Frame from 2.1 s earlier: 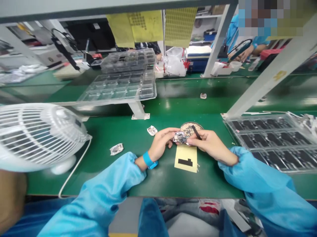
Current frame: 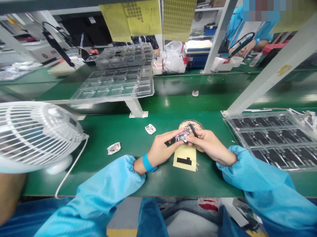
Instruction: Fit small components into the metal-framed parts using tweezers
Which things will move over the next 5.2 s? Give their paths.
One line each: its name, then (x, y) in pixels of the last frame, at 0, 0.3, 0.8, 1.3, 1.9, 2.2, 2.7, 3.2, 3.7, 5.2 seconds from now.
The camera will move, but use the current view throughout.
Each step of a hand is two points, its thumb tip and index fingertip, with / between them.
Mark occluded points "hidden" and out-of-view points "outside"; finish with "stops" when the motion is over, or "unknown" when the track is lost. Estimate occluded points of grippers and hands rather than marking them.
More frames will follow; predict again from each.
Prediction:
black tweezers: (194, 131) (194, 130) (192, 132) (191, 131) (193, 139) (195, 136) (207, 119) (195, 139) (195, 141) (204, 140)
pink metal-framed watch case: (182, 136) (182, 136) (184, 137) (183, 137) (181, 138) (182, 136) (162, 122) (141, 107) stops
white metal-framed watch case: (195, 93) (195, 93) (195, 93) (195, 93) (195, 93) (195, 93) (195, 93) (183, 104) (182, 152) (179, 148)
left hand: (183, 143)/(184, 130) (185, 142)/(184, 129) (184, 141)/(186, 134) (183, 139)/(185, 134) (180, 141)/(184, 135) (179, 137)/(181, 130) (185, 97)/(179, 94) (187, 109)/(183, 101) (186, 151)/(182, 147) (183, 144)/(179, 142)
right hand: (185, 138)/(189, 143) (184, 138)/(187, 134) (181, 139)/(182, 137) (180, 138)/(184, 137) (187, 140)/(183, 136) (189, 138)/(187, 136) (203, 119)/(203, 128) (188, 145)/(188, 144) (189, 147)/(189, 145) (193, 146)/(190, 142)

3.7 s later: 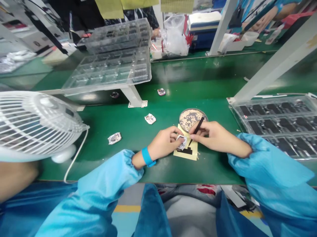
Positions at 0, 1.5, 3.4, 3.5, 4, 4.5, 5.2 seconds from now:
black tweezers: (196, 130) (206, 129) (309, 100) (298, 101) (225, 105) (200, 114) (191, 128)
white metal-framed watch case: (182, 142) (173, 135) (160, 172) (154, 167) (149, 153) (154, 135) (165, 150)
small black display screen: hidden hidden hidden hidden (212, 112) (188, 119) hidden
left hand: (186, 140)/(182, 136) (183, 134)/(179, 131) (181, 128)/(180, 132) (176, 124)/(181, 130) (180, 129)/(180, 128) (172, 122)/(178, 123) (183, 135)/(182, 141)
right hand: (190, 136)/(189, 134) (193, 135)/(190, 131) (294, 94)/(316, 103) (291, 96)/(315, 102) (213, 115)/(216, 108) (189, 123)/(194, 122) (182, 133)/(182, 132)

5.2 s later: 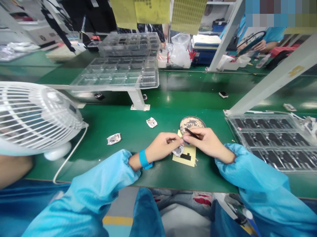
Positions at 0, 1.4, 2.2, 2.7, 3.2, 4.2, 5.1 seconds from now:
black tweezers: (193, 134) (195, 129) (192, 129) (192, 128) (193, 131) (196, 126) (191, 136)
white metal-framed watch case: (178, 149) (181, 135) (181, 135) (182, 135) (182, 134) (181, 135) (178, 136)
left hand: (185, 141)/(183, 146) (181, 140)/(184, 127) (184, 140)/(185, 127) (184, 139)/(186, 128) (183, 138)/(184, 128) (182, 137)/(184, 134) (180, 138)/(184, 132)
right hand: (184, 138)/(183, 138) (184, 135)/(185, 139) (182, 134)/(184, 131) (184, 132)/(184, 132) (180, 136)/(182, 134) (187, 127)/(186, 129) (185, 137)/(182, 134)

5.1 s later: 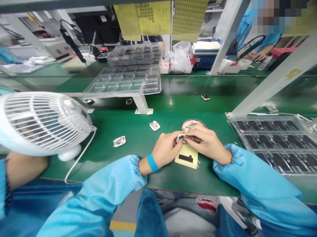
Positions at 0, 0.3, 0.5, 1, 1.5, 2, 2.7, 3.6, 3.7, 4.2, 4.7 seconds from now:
black tweezers: (192, 138) (193, 139) (192, 138) (192, 136) (200, 126) (208, 124) (213, 124) (196, 140) (197, 140) (196, 140) (203, 135)
white metal-framed watch case: (180, 138) (180, 138) (180, 138) (180, 138) (177, 130) (171, 117) (164, 101) stops
white metal-framed watch case: (206, 97) (206, 97) (206, 97) (206, 97) (206, 97) (206, 97) (194, 109) (176, 140) (179, 143) (181, 148) (181, 148)
left hand: (182, 140)/(186, 134) (182, 140)/(186, 134) (181, 140)/(186, 134) (182, 140)/(186, 137) (177, 131)/(179, 127) (190, 100)/(187, 94) (192, 99)/(191, 108) (184, 137)/(185, 139) (184, 142)/(187, 140) (183, 147)/(189, 146) (182, 147)/(189, 145)
right hand: (187, 139)/(184, 136) (187, 140)/(184, 138) (187, 139)/(185, 137) (186, 139)/(185, 136) (196, 128)/(194, 128) (203, 123)/(199, 121) (210, 119)/(207, 130) (190, 147)/(190, 146) (191, 147)/(192, 145) (190, 147)/(191, 145) (194, 142)/(194, 140)

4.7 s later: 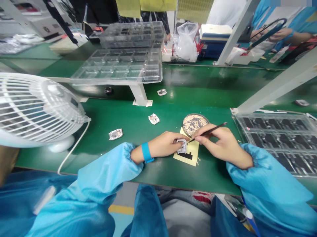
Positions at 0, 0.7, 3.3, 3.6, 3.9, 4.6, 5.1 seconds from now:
black tweezers: (207, 132) (203, 136) outside (225, 125) (194, 125) stops
white metal-framed watch case: (182, 145) (181, 146) (185, 140) (182, 132) (179, 126) (181, 128) (182, 128)
left hand: (182, 143)/(189, 141) (180, 143)/(190, 141) (187, 131)/(190, 132) (184, 135)/(188, 126) (181, 133)/(184, 121) (185, 134)/(185, 120) (184, 133)/(186, 120)
right hand: (196, 139)/(196, 137) (193, 141)/(191, 140) outside (209, 129)/(219, 127) (187, 130)/(191, 132) (186, 128)/(188, 136) (187, 127)/(188, 136)

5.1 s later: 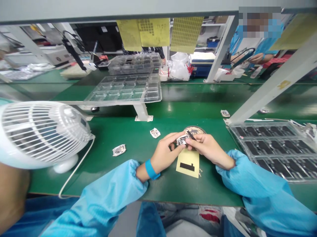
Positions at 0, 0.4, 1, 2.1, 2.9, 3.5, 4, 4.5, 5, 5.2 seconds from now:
black tweezers: (191, 136) (193, 135) (194, 136) (196, 140) (194, 143) (197, 127) (201, 129) (217, 120) (205, 139) (213, 134)
white metal-framed watch case: (182, 140) (184, 140) (186, 140) (185, 143) (182, 144) (185, 142) (182, 137) (170, 112) stops
white metal-framed watch case: (225, 113) (225, 113) (225, 113) (225, 113) (225, 113) (225, 113) (225, 113) (225, 113) (214, 117) (215, 115)
left hand: (185, 145)/(186, 133) (188, 147)/(186, 133) (186, 144)/(188, 136) (182, 145)/(186, 139) (181, 146)/(187, 139) (185, 144)/(186, 139) (179, 139)/(180, 133) (200, 116)/(196, 109) (201, 116)/(195, 113) (207, 117)/(201, 112)
right hand: (186, 139)/(189, 148) (184, 143)/(186, 137) (184, 141)/(187, 141) (187, 142)/(187, 141) (187, 145)/(184, 142) (191, 127)/(189, 128) (197, 130)/(195, 130) (212, 118)/(212, 127) (199, 143)/(198, 141) (205, 139)/(204, 139)

